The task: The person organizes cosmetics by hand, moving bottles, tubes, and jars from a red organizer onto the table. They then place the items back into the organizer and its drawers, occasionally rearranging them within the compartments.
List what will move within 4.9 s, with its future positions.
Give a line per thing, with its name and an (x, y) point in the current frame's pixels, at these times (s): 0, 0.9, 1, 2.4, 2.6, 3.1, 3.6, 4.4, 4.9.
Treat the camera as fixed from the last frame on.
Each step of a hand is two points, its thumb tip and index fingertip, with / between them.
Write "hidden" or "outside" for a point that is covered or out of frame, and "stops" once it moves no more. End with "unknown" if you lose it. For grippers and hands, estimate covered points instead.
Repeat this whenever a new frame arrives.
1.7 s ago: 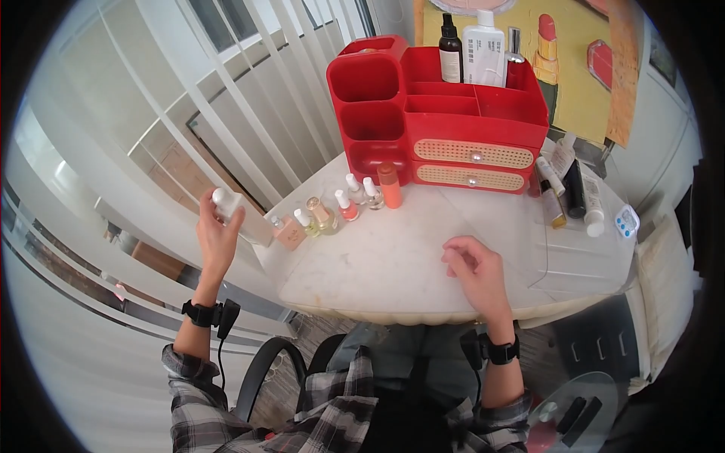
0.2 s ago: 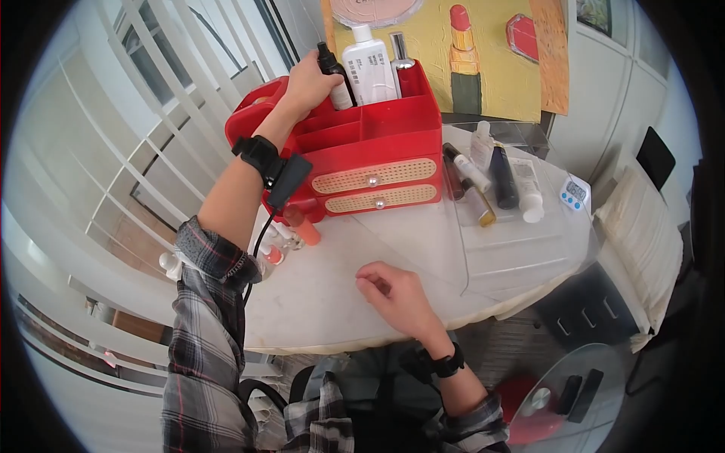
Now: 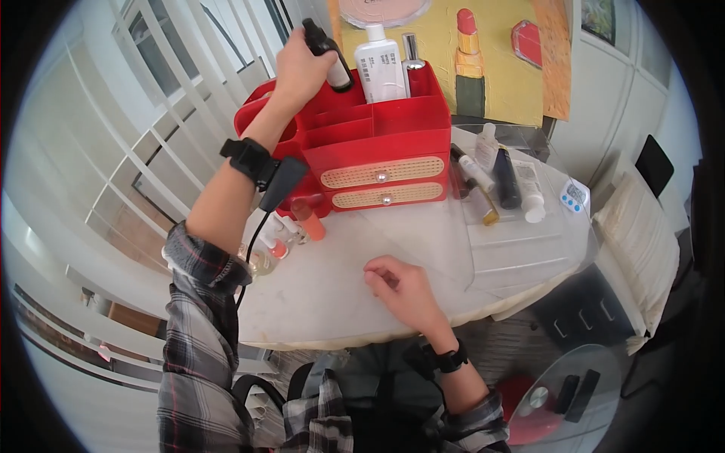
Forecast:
dark spray bottle with white label: (330, 59) (239, 294) (240, 290) stops
wide white bottle with printed text: (381, 68) (381, 68) (381, 68) (378, 70) (363, 51) (286, 208) (275, 259) stops
left hand: (332, 55)/(312, 37) (240, 302)/(225, 276) (241, 297)/(223, 273) (385, 63)/(370, 43) (367, 40)/(346, 24) (296, 226)/(271, 169) (276, 269)/(253, 231) (263, 261)/(226, 215) (405, 69)/(377, 38)

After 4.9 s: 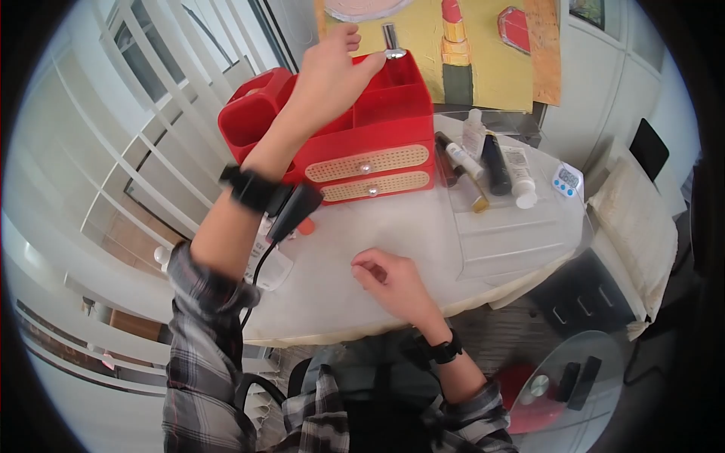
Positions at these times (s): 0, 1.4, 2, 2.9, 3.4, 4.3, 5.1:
shiny silver bottle: (394, 54) (197, 327) (199, 299) (190, 299) stops
upper red drawer with woven front: (366, 163) (366, 163) (366, 163) (356, 165) (350, 176) (339, 214) (339, 214)
small jar with shiny silver lid: hidden hidden hidden hidden hidden (332, 172) (343, 161)
left hand: (382, 58)/(353, 29) (185, 330)/(178, 307) (194, 298)/(188, 286) (220, 327)/(207, 312) (348, 228)/(341, 200) (325, 212)/(320, 203) (322, 217)/(310, 200)
right hand: (357, 270)/(357, 264) (358, 268)/(358, 265) (359, 266)/(357, 263) (358, 161)/(359, 181) (359, 169)/(359, 189) (364, 214)/(384, 231) (340, 166)/(362, 155)

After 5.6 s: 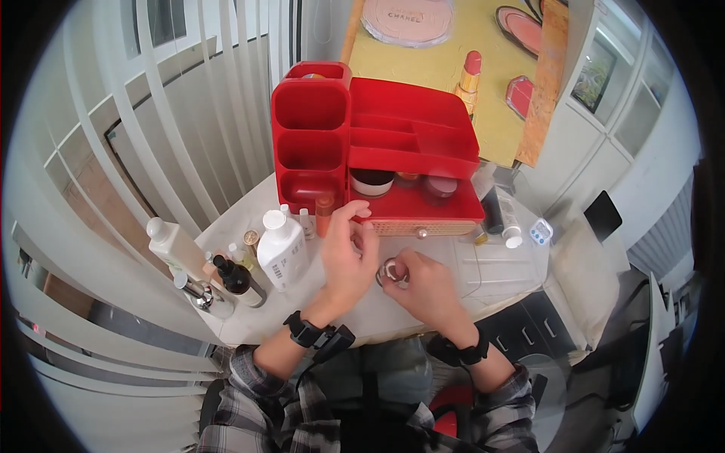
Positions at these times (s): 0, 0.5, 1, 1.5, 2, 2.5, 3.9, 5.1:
frosted jar with pale lid: (441, 186) (441, 186) (444, 189) (448, 192) (428, 272) stops
right hand: (387, 278)/(403, 270) (422, 231)/(438, 234) (428, 179)/(457, 179) (451, 194)/(478, 192) (421, 283)/(441, 274) (401, 199)/(413, 194) (359, 181)/(397, 173) (363, 189)/(401, 186)

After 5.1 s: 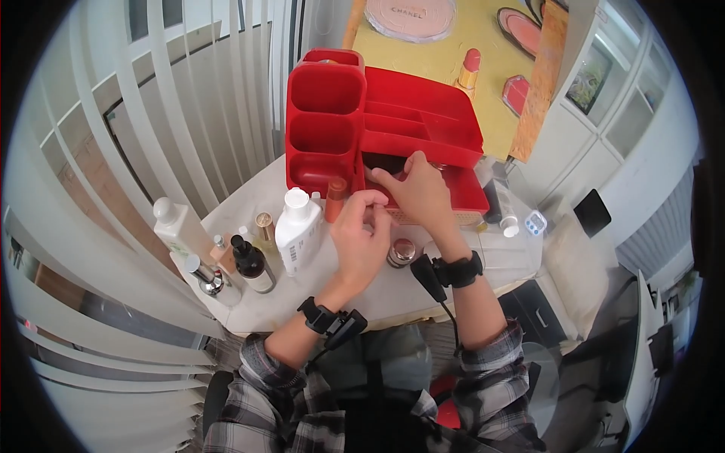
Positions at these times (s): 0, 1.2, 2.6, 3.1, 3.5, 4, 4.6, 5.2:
wide round jar with black lid: (384, 169) (385, 173) (385, 276) stops
jar with flat gold lid: (418, 164) (418, 164) (418, 164) (418, 164) (418, 164) (396, 168) (377, 177) (374, 174)
small blue jar with silver lid: hidden hidden (446, 166) (437, 172) (431, 176) (410, 182) (424, 179) (442, 175)
right hand: (376, 173)/(412, 172) (374, 194)/(402, 164) (382, 296)/(392, 254) (428, 183)/(440, 184) (421, 193)/(433, 186) (391, 190)/(399, 163) (374, 198)/(381, 164) (373, 191)/(373, 159)

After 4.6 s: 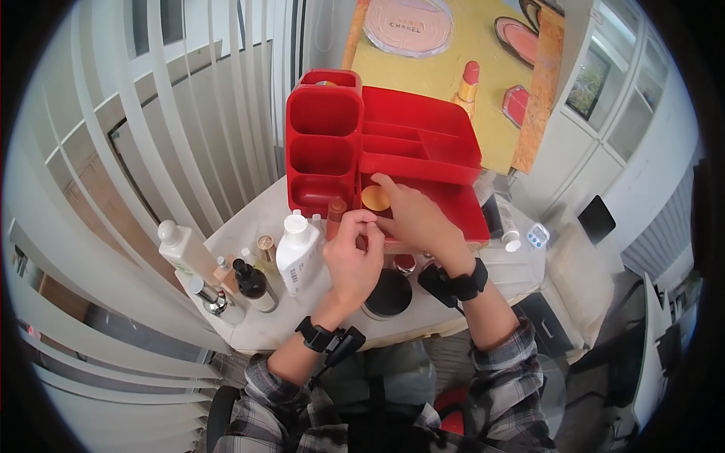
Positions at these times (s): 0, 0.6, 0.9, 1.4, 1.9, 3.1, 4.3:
upper red drawer with woven front: (421, 246) (421, 246) (425, 235) (421, 198) (417, 191) stops
jar with flat gold lid: (375, 199) (372, 195) (437, 163) (447, 299) (444, 310) (424, 258) (421, 255)
small blue jar with silver lid: (421, 200) (437, 197) (447, 196) hidden hidden (442, 273) (443, 273)
left hand: (372, 223)/(369, 218) (374, 222)/(370, 213) (380, 223)/(371, 208) (404, 236)/(391, 196) (413, 292)/(417, 266) (415, 219)/(410, 204) (335, 86)/(313, 81)
right hand: (373, 219)/(379, 185) (372, 212)/(372, 180) (429, 189)/(435, 147) (441, 315)/(437, 280) (441, 325)/(437, 293) (425, 278)/(438, 252) (425, 276)/(441, 254)

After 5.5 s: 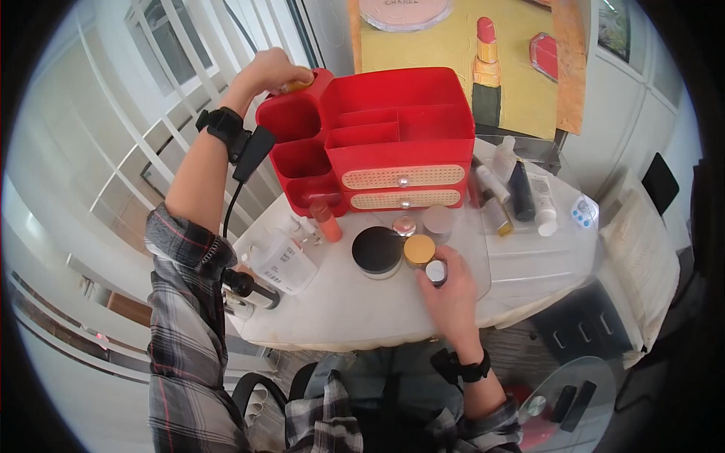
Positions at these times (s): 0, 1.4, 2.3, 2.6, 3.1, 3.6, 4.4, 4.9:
amber gold jar: (294, 85) (351, 294) (346, 298) stops
left hand: (309, 73)/(287, 84) (350, 311)/(343, 274) (355, 318)/(338, 284) (353, 319)/(337, 281) stops

